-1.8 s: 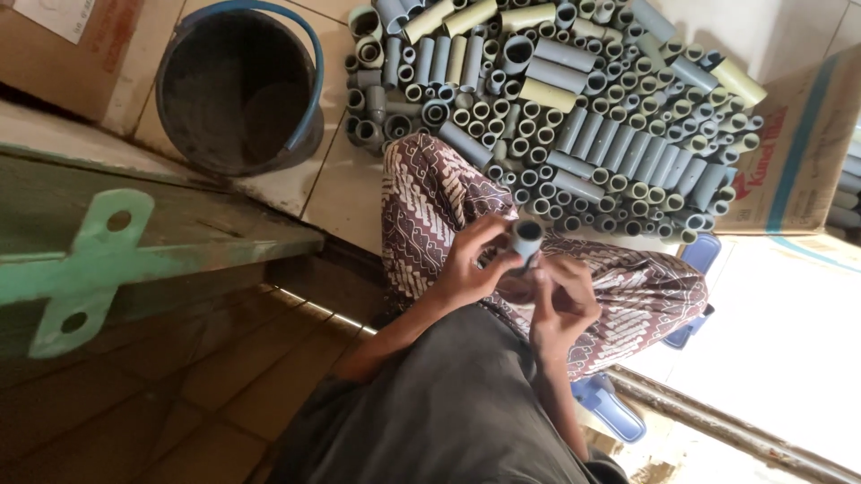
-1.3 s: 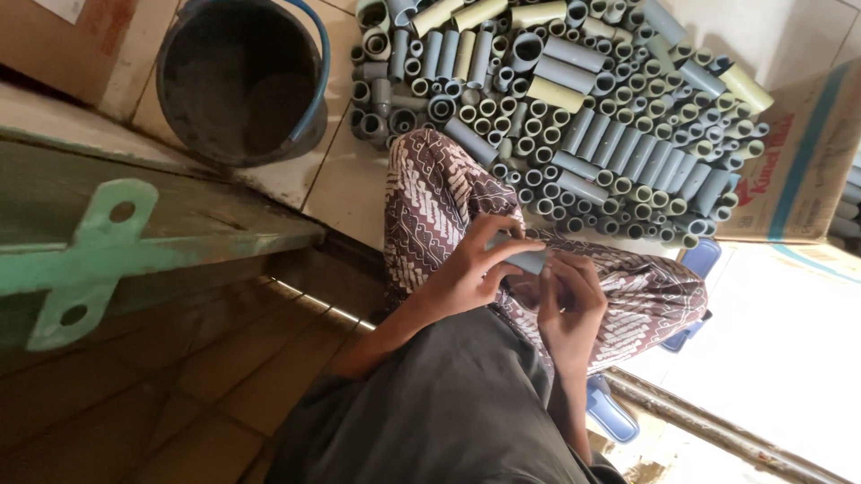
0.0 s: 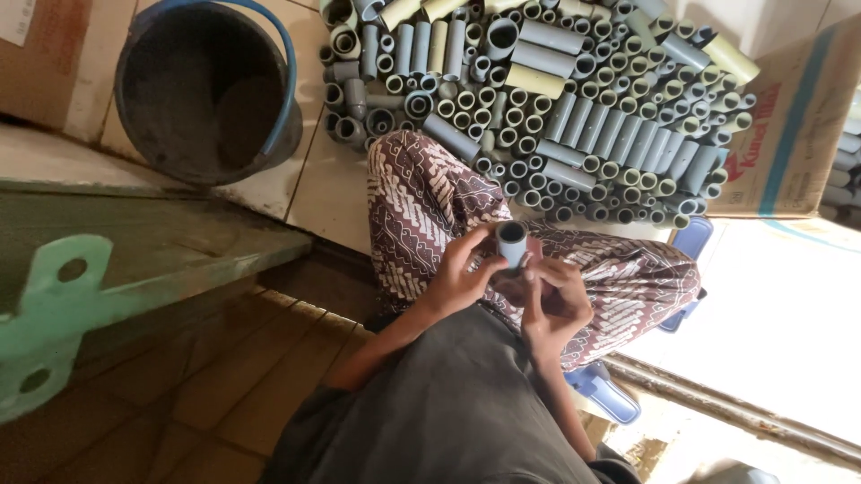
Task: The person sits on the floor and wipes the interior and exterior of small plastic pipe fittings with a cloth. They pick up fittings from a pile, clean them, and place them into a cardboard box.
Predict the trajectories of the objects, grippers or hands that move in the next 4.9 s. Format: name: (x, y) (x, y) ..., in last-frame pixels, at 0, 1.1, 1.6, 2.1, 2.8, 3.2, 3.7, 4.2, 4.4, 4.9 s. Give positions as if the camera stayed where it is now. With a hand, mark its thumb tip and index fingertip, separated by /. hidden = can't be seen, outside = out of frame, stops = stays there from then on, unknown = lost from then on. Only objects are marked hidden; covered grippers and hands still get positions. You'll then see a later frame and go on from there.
short gray pipe coupling: (511, 243) (500, 148) (510, 11) (488, 19) hidden hidden hidden hidden hidden hidden
gray pipe elbow: hidden hidden outside outside outside outside outside outside outside (714, 169)
pink cleaning cloth: (519, 277) (536, 273) (553, 258) (562, 249) (592, 261) (622, 260) (655, 261) (657, 260) (645, 262) (609, 273)
left hand: (512, 261)/(510, 227) (504, 163)/(496, 108) (512, 27)/outside (499, 42)/(498, 26) (581, 63)/(563, 66) outside/(830, 97) (855, 117)/outside unknown
right hand: (525, 268)/(527, 270) (563, 256)/(567, 252) (613, 248)/(611, 248) (614, 234)/(616, 229) (690, 239)/(691, 243) (703, 241)/(692, 240) (710, 235)/(698, 235) (714, 236)/(705, 236) (713, 237)/(704, 237) (685, 250)/(684, 248)

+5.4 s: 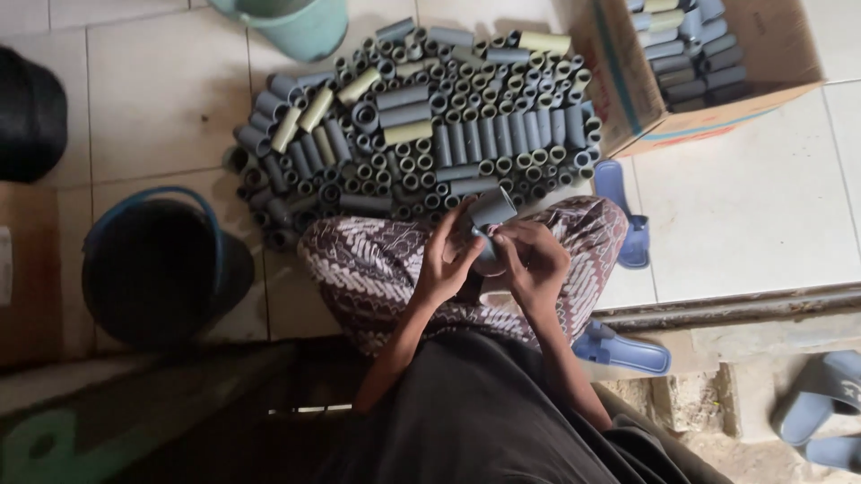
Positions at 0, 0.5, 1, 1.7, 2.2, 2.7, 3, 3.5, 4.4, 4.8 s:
gray pipe elbow: (488, 222) (464, 242) (464, 242) (471, 260) (462, 264) (464, 275) (467, 258) (461, 255) (473, 252) (458, 272)
pink cleaning cloth: (495, 276) (473, 291) (485, 284) (504, 284) (474, 298) (470, 312) (473, 299) (471, 299) (475, 304) (470, 307)
left hand: (486, 241)/(473, 201) (457, 250)/(449, 216) (453, 254)/(453, 214) (462, 268)/(464, 228) (458, 274)/(461, 244) (461, 283)/(469, 280) (456, 283)/(433, 263) (465, 255)/(462, 256) (478, 278)/(458, 241) (474, 283)/(463, 257)
right hand: (493, 234)/(500, 230) (474, 255)/(474, 255) (480, 272)/(482, 269) (522, 259)/(524, 256) (489, 276)/(479, 277) (472, 293)/(471, 286) (485, 272)/(491, 272) (480, 281)/(478, 277) (496, 272)/(493, 271) (476, 279)/(477, 280)

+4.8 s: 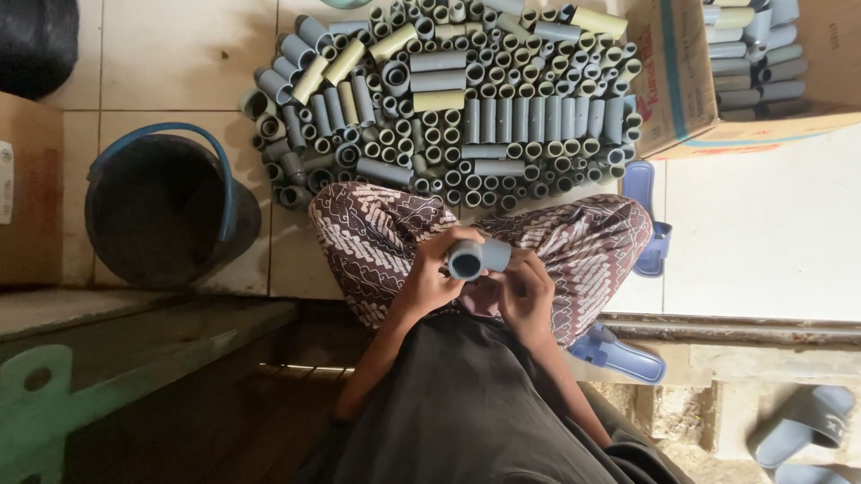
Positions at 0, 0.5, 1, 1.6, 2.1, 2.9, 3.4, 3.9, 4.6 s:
gray pipe elbow: (476, 257) (485, 272) (474, 265) (477, 245) (474, 239) (447, 228) (470, 229) (480, 245) (445, 253)
pink cleaning cloth: (483, 294) (503, 295) (485, 297) (484, 280) (473, 281) (471, 290) (481, 290) (474, 299) (479, 303)
left hand: (491, 271)/(484, 242) (453, 300)/(478, 252) (470, 277)/(478, 243) (484, 266)/(468, 225) (471, 253)/(459, 218) (439, 237)/(434, 207) (479, 257)/(453, 208) (484, 270)/(464, 218) (466, 267)/(446, 237)
right hand: (494, 266)/(494, 267) (512, 269)/(514, 271) (487, 281)/(492, 280) (493, 256)/(503, 246) (490, 243)/(478, 249) (484, 270)/(487, 262) (485, 269)/(480, 262) (498, 280)/(492, 275) (506, 282)/(504, 274)

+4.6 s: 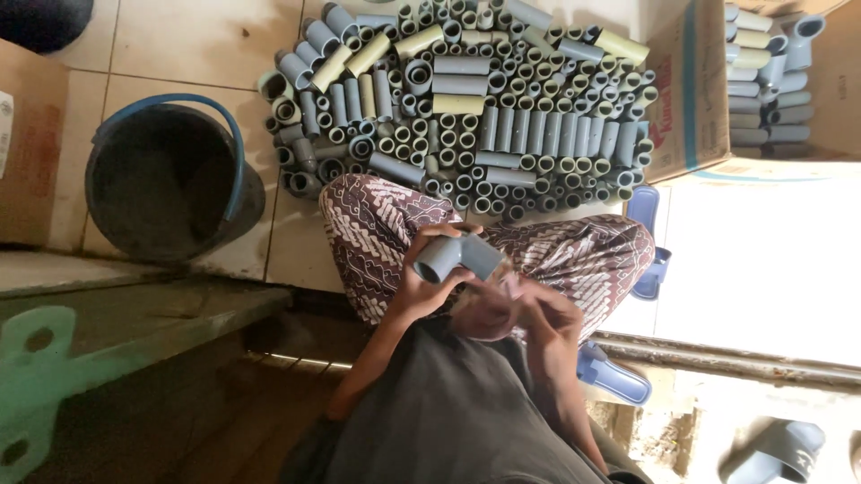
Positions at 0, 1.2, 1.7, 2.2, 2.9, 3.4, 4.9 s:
gray pipe elbow: (457, 255) (463, 263) (448, 271) (335, 248) (319, 229) (315, 226) (578, 7)
pink cleaning cloth: (486, 308) (471, 300) (451, 305) (451, 295) (439, 290) (443, 286) (564, 237)
left hand: (477, 272)/(460, 240) (469, 277)/(453, 236) (456, 283)/(438, 244) (346, 244)/(338, 232) (334, 229)/(310, 227) (331, 222)/(307, 226) (567, 13)/outside
right hand: (515, 290)/(514, 282) (490, 262)/(488, 254) (470, 268)/(467, 261) (469, 285)/(461, 273) (456, 275)/(446, 264) (455, 267)/(450, 257) (608, 209)/(601, 211)

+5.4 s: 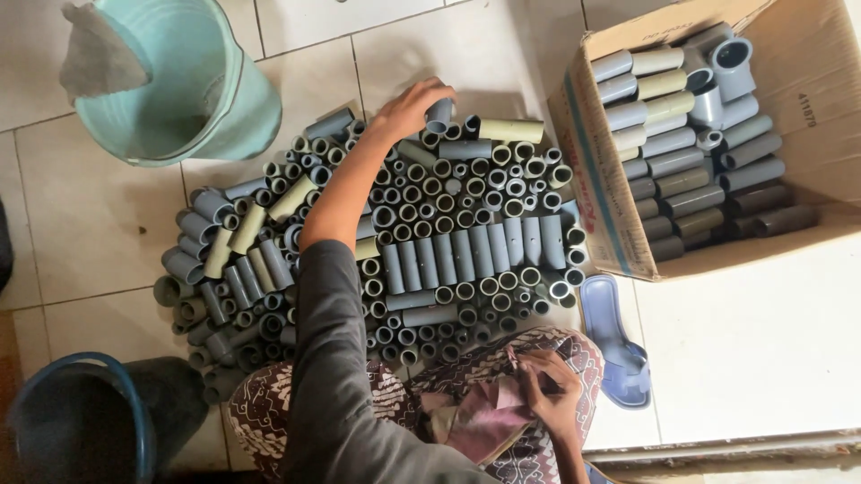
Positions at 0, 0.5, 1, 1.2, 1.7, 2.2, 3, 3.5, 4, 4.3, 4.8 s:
gray pipe elbow: (439, 114) (437, 106) (439, 99) (439, 98) (442, 97) (441, 105) (427, 114) (416, 108) stops
gray pipe elbow: (730, 67) (730, 67) (730, 67) (730, 67) (730, 67) (730, 67) (730, 67) (730, 67) (730, 67) (709, 65) (755, 101)
pink cleaning cloth: (482, 418) (481, 418) (482, 419) (482, 419) (482, 419) (483, 420) (483, 420) (482, 416) (517, 400) (524, 397) (511, 399)
left hand: (426, 118)/(453, 103) (455, 104)/(443, 99) (452, 102)/(441, 86) (453, 100)/(443, 87) (453, 110)/(450, 84) (438, 111)/(444, 91) (422, 101)/(434, 105) (443, 28)/(425, 62) (685, 97)/(712, 58) (702, 74)/(716, 34) (749, 117)/(746, 61)
right hand: (523, 365)/(516, 366) (522, 364)/(516, 364) (522, 365)/(515, 364) (522, 365)/(515, 364) (523, 365)/(516, 364) (522, 364)/(517, 363) (524, 362)/(517, 363) (533, 361)/(525, 359) (588, 344)/(580, 335) (579, 338)/(573, 331) (579, 341)/(572, 333)

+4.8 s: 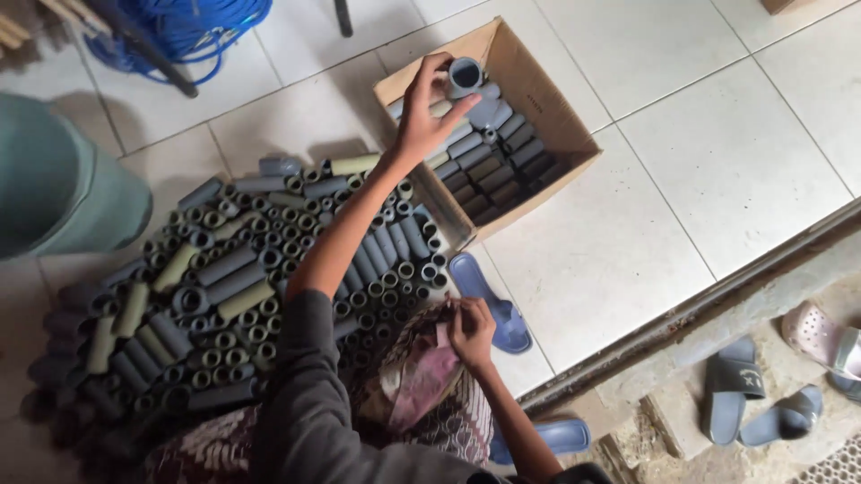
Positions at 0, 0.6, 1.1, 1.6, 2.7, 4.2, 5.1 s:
gray pipe elbow: (474, 91) (342, 371) outside (311, 483) outside outside outside
pink cleaning cloth: (421, 376) (376, 439) outside outside outside outside outside
left hand: (477, 102)/(459, 70) (342, 373)/(328, 341) outside/(306, 457) outside/(286, 456) outside outside outside/(285, 467)
right hand: (460, 307)/(452, 302) (405, 378)/(408, 374) outside outside outside outside outside

